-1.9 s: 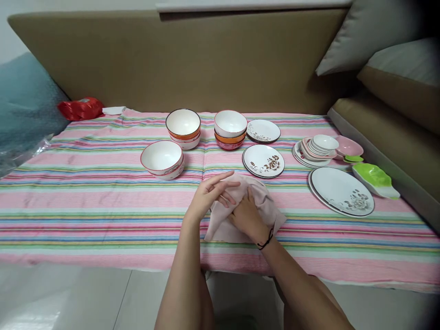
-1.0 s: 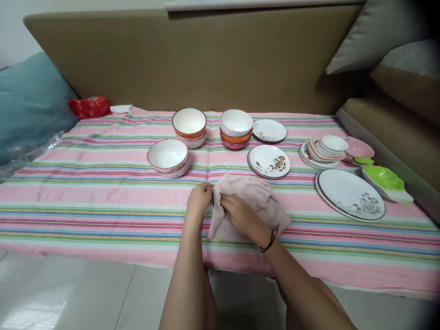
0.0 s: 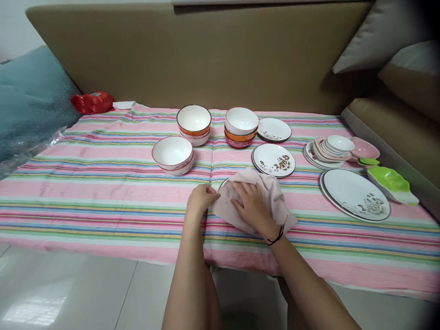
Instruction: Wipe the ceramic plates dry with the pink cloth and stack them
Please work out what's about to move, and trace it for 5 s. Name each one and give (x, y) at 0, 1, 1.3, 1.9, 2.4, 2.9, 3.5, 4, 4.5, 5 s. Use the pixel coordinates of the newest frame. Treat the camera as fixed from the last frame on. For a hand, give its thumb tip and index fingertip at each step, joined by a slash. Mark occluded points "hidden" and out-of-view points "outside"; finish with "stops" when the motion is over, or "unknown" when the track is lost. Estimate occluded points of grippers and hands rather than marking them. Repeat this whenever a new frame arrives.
left hand: (219, 196)/(215, 197) (228, 197)/(223, 200) (227, 206)/(226, 207) (216, 188)/(216, 195) (212, 192)/(214, 197) (211, 192)/(214, 197) (213, 192)/(215, 197) stops
right hand: (231, 199)/(230, 183) (225, 209)/(221, 194) (225, 209)/(222, 192) (225, 210)/(218, 196) (230, 209)/(222, 195) (235, 201)/(228, 202) (233, 203)/(224, 197) (235, 205)/(223, 197) (232, 202)/(223, 198) (236, 211)/(227, 210)

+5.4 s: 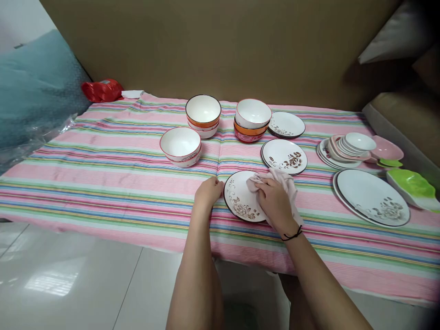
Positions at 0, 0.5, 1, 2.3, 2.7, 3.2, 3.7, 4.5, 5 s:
pink cloth: (280, 189) (269, 198) (277, 198) (267, 195) stops
left hand: (222, 184)/(223, 189) (222, 183)/(223, 189) (222, 183)/(223, 189) (226, 180)/(225, 189) (225, 180)/(224, 188) (227, 179)/(225, 188) (228, 179)/(226, 188) (226, 176)/(227, 189) (234, 176)/(227, 188)
right hand: (259, 187)/(250, 184) (236, 207)/(232, 211) (262, 189)/(259, 189) (245, 192)/(248, 179) (238, 196)/(234, 185) (235, 202)/(228, 187) (249, 189)/(251, 176) (242, 195)/(247, 178) (237, 201)/(234, 183)

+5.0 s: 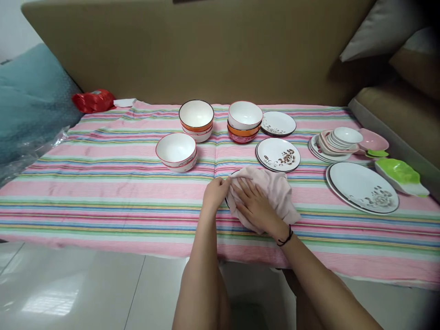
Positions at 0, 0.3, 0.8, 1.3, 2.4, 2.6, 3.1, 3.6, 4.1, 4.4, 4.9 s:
pink cloth: (267, 192) (269, 191) (271, 190) (260, 187) (274, 183) (271, 184) (271, 183) (273, 187) (271, 183) (274, 184) (265, 184)
white round plate with brown flower pattern: (248, 192) (251, 191) (250, 180) (236, 168) (256, 166) (253, 168) (251, 187) (255, 178) (248, 184) (254, 196) (241, 170)
left hand: (231, 177)/(226, 190) (236, 180)/(234, 182) (237, 169)/(233, 166) (220, 164)/(217, 162) (242, 169)/(244, 176) (240, 167)/(237, 180) (233, 170)/(228, 183) (241, 168)/(244, 175) (236, 169)/(235, 180) (243, 173)/(237, 188) (224, 161)/(224, 169)
right hand: (236, 202)/(232, 184) (247, 188)/(250, 172) (271, 172)/(273, 161) (260, 176)/(264, 187) (281, 170)/(284, 184) (277, 171)/(276, 180) (273, 174)/(271, 175) (281, 168)/(276, 174) (272, 175)/(272, 175) (274, 176)/(272, 175) (273, 176)/(271, 169)

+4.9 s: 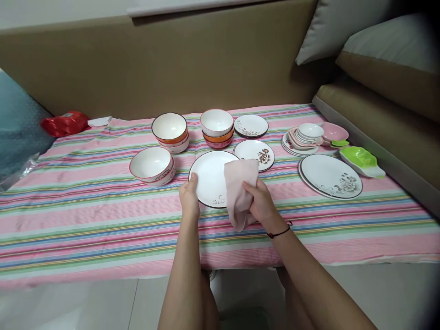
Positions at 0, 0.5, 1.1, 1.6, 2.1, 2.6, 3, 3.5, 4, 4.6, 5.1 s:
pink cloth: (239, 189) (245, 188) (241, 187) (238, 186) (234, 195) (242, 189) (240, 188) (233, 194) (241, 191) (235, 196) (234, 203)
white round plate with brown flower pattern: (216, 179) (229, 206) (221, 186) (217, 186) (226, 216) (224, 192) (218, 187) (229, 220) (227, 199) (216, 184) (226, 221)
left hand: (197, 173)/(201, 179) (215, 184)/(210, 201) (200, 175)/(203, 186) (196, 174)/(200, 185) (218, 188)/(213, 203) (202, 175)/(207, 184) (197, 173)/(203, 180) (220, 184)/(218, 203) (205, 174)/(209, 189) (190, 172)/(197, 180) (221, 187)/(213, 205)
right hand: (244, 182)/(244, 174) (244, 184)/(243, 181) (245, 179)/(244, 172) (245, 178)/(243, 169) (237, 182)/(251, 195) (248, 175)/(262, 190) (247, 177)/(255, 191) (234, 192)/(241, 199) (247, 180)/(254, 191) (239, 183)/(242, 191) (230, 192)/(242, 200)

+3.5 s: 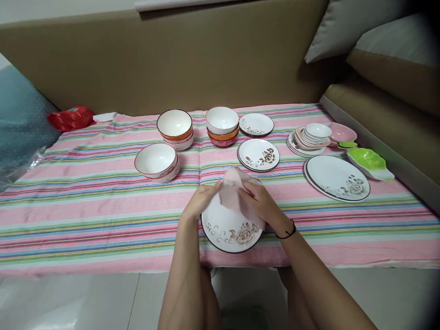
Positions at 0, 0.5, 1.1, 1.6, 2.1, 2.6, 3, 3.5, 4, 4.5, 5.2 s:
pink cloth: (237, 192) (245, 190) (239, 194) (238, 201) (244, 190) (242, 191) (250, 188) (243, 194) (245, 190) (245, 186) (259, 190)
white round plate with brown flower pattern: (232, 218) (231, 197) (220, 181) (230, 219) (229, 201) (223, 183) (231, 179) (239, 213) (231, 206) (226, 182) (237, 193)
left hand: (224, 182)/(221, 201) (209, 171)/(213, 186) (194, 169)/(201, 177) (225, 184)/(217, 202) (213, 174)/(212, 191) (195, 172)/(205, 177) (198, 168)/(214, 168) (227, 180)/(228, 191) (222, 179)/(218, 189) (200, 172)/(207, 181) (203, 166)/(216, 173)
right hand: (239, 190)/(245, 198) (251, 179)/(258, 190) (243, 182)/(246, 190) (234, 190)/(246, 199) (247, 176)/(253, 188) (247, 178)/(243, 177) (253, 176)/(251, 178) (244, 186)/(245, 192) (249, 178)/(245, 182) (247, 179)/(246, 175) (256, 175)/(260, 185)

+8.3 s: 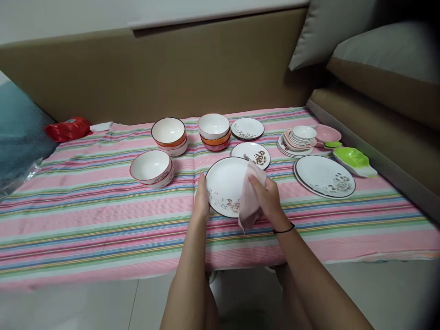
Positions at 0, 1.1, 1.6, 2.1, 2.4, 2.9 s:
pink cloth: (250, 194) (238, 186) (222, 199) (237, 195) (238, 206) (273, 181)
white round plate with brown flower pattern: (232, 187) hidden (212, 190) (219, 195) (199, 190) (191, 188)
right hand: (250, 176)/(251, 182) (225, 202)/(220, 188) (213, 226)/(200, 220) (232, 197)/(225, 187) (244, 186)/(234, 191) (295, 174)/(278, 163)

